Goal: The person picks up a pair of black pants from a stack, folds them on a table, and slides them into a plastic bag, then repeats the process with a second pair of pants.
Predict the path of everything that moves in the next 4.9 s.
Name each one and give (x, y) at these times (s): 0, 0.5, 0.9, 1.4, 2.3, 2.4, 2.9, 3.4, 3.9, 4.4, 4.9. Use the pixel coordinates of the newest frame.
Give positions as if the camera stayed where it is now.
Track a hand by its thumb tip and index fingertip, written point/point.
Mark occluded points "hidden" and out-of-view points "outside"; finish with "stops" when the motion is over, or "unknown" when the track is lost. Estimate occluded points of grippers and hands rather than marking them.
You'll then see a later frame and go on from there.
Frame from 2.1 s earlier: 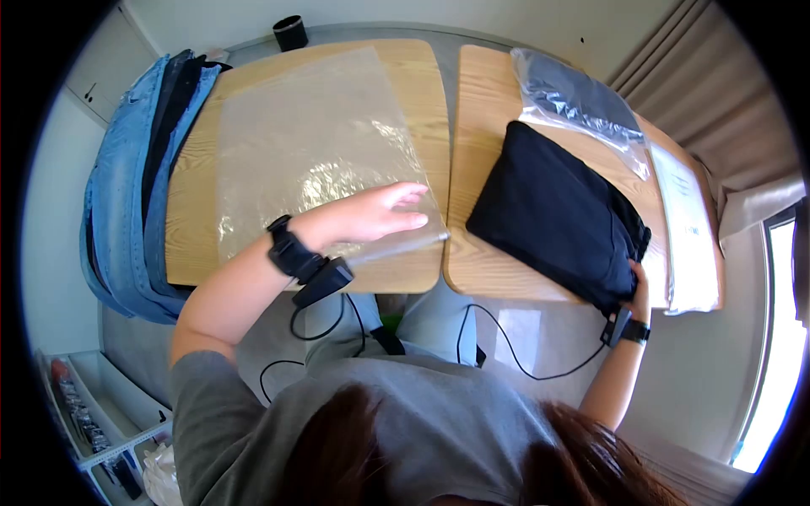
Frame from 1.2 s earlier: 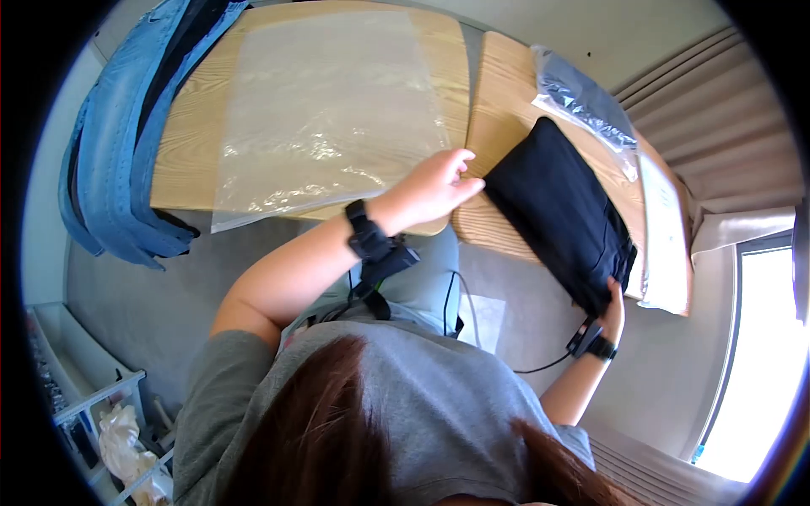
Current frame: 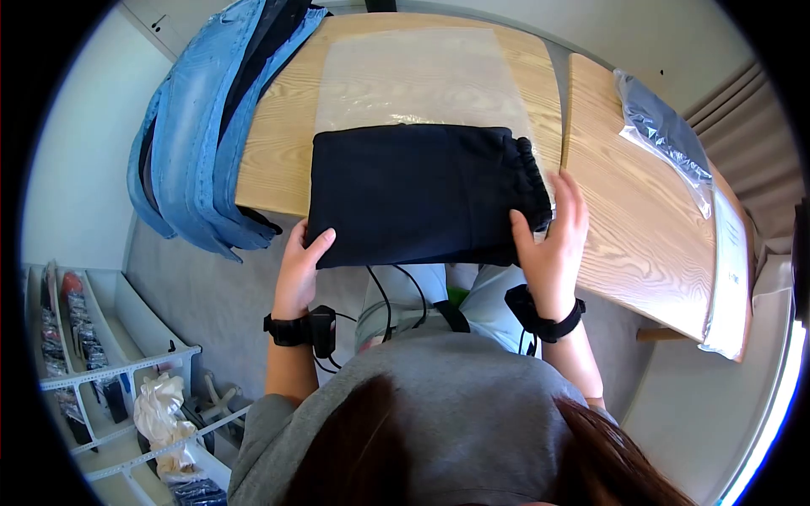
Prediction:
folded black pants: (424, 194) (419, 180) (474, 163) (475, 172) (475, 167) (473, 166) (471, 181) (644, 206) (630, 222) (476, 251) (452, 211)
large clear plastic bag: (418, 101) (418, 101) (418, 101) (418, 101) (418, 101) (418, 101) (418, 101) (395, 147) (413, 138) (416, 101) (399, 103)
left hand: (329, 227)/(328, 214) (360, 220)/(349, 176) (462, 256)/(470, 179) (447, 250)/(462, 184) (474, 259)/(511, 221) (475, 258)/(510, 224) (478, 281)/(504, 247) (334, 231)/(335, 222) (354, 209)/(382, 189) (370, 174)/(405, 107) (406, 186)/(444, 131)
right hand: (515, 211)/(543, 172) (443, 224)/(429, 197) (457, 238)/(449, 206) (522, 212)/(541, 189) (513, 195)/(504, 191) (509, 196)/(502, 189) (519, 220)/(521, 199) (670, 285)/(671, 256) (651, 304)/(661, 267) (531, 301)/(541, 263) (495, 220)/(505, 187)

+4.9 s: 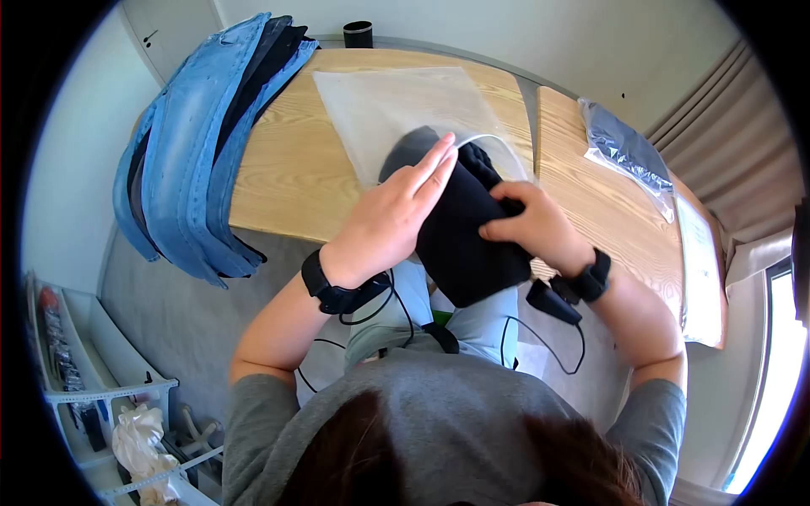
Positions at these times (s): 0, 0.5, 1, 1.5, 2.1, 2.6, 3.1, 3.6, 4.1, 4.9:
folded black pants: (456, 218) (432, 161) (428, 176) (382, 149) (321, 101) (319, 99) (324, 111) (321, 92) (434, 250) (458, 149)
large clear plastic bag: (415, 126) (411, 140) (413, 152) (387, 154) (351, 139) (349, 153) (351, 178) (334, 62) (443, 136) (453, 216)
left hand: (413, 199)/(449, 151) (403, 220)/(440, 173) (361, 260)/(379, 226) (348, 275)/(360, 246) (331, 279)/(338, 251) (290, 290)/(286, 267) (250, 230)/(269, 246) (176, 82)/(174, 101) outside (273, 231)/(300, 247)
right hand: (489, 227)/(493, 201) (460, 147)/(465, 135) (442, 250)/(443, 193) (396, 208)/(382, 164) (333, 143)/(319, 110) (330, 176)/(324, 132) (476, 165)/(465, 177) (550, 15)/(520, 13) (686, 3)/outside (613, 309)/(590, 312)

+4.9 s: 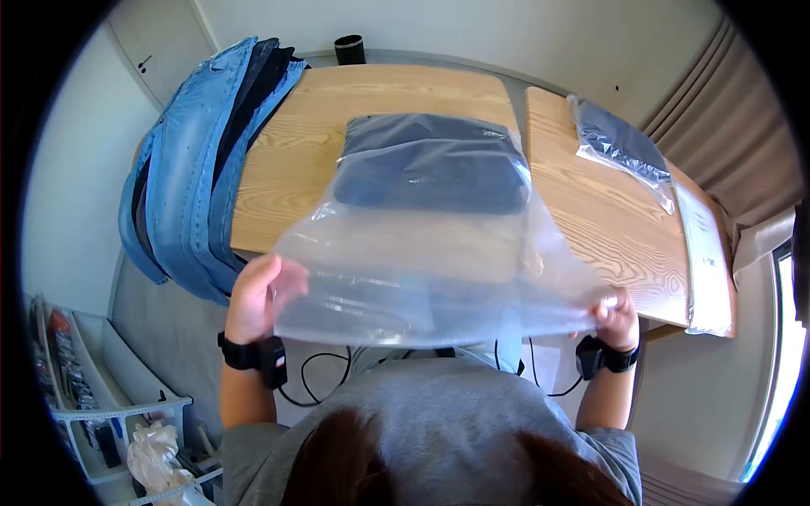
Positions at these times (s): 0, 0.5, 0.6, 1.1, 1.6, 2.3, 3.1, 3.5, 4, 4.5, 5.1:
folded black pants: (432, 164) (431, 169) (431, 169) (431, 169) (429, 191) (427, 198) (437, 212) (438, 212) (427, 207) (427, 203) (432, 208)
large clear plastic bag: (433, 230) (427, 244) (427, 244) (431, 230) (427, 209) (432, 192) (443, 208) (444, 209) (435, 202) (433, 197) (439, 202)
left hand: (266, 255)/(293, 268) (326, 242)/(316, 193) (335, 236)/(345, 201) (349, 236)/(360, 228) (321, 194)/(340, 239) (327, 154)/(329, 171) (311, 227)/(322, 246) (316, 225)/(325, 241) (360, 226)/(366, 192) (397, 243)/(417, 203) (398, 242)/(416, 207)
right hand: (605, 312)/(582, 315) (554, 248)/(567, 204) (551, 240)/(545, 201) (528, 247)/(509, 235) (545, 230)/(540, 222) (553, 177)/(540, 185) (562, 238)/(549, 247) (569, 220)/(558, 230) (499, 234)/(496, 207) (455, 226)/(451, 195) (457, 226)/(457, 198)

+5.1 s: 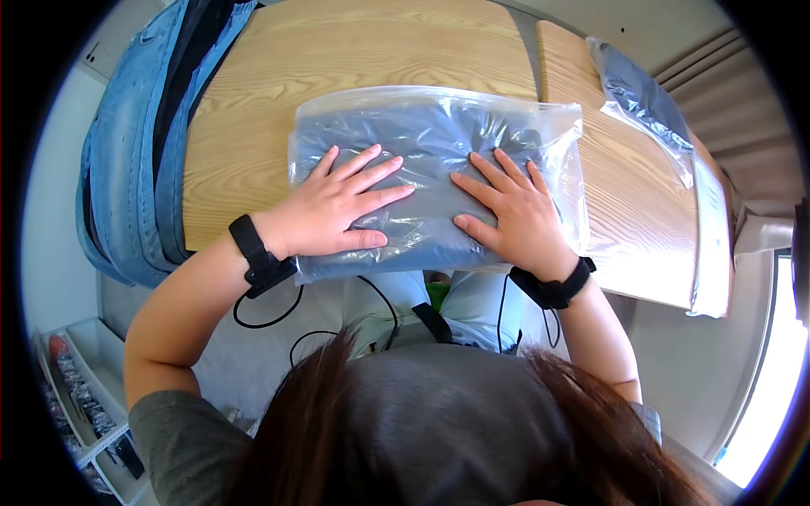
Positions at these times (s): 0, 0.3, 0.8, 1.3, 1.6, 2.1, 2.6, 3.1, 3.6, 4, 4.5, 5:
folded black pants: (428, 190) (423, 190) (422, 183) (429, 185) (427, 191) (427, 192) (425, 182) (403, 114) (421, 179) (416, 217) (417, 194) (419, 201)
large clear plastic bag: (437, 181) (431, 180) (431, 176) (439, 177) (437, 182) (432, 183) (427, 173) (405, 107) (421, 180) (417, 220) (420, 195) (423, 204)
left hand: (383, 241)/(405, 186) (329, 223)/(335, 158) (382, 245)/(407, 186) (385, 244)/(405, 184) (330, 225)/(342, 165) (334, 268)/(350, 216) (241, 181)/(269, 129) (299, 159)/(294, 133) (293, 187)/(295, 158) (339, 227)/(345, 158) (367, 246)/(400, 199) (370, 241)/(401, 191)
right hand: (463, 216)/(463, 174) (544, 198)/(558, 164) (448, 215)/(455, 173) (450, 215)/(459, 175) (534, 215)/(542, 184) (532, 264)/(546, 210) (557, 249)/(605, 139) (511, 158)/(519, 123) (566, 169)/(552, 170) (501, 239)/(488, 183) (485, 244)/(452, 205) (486, 242)/(455, 201)

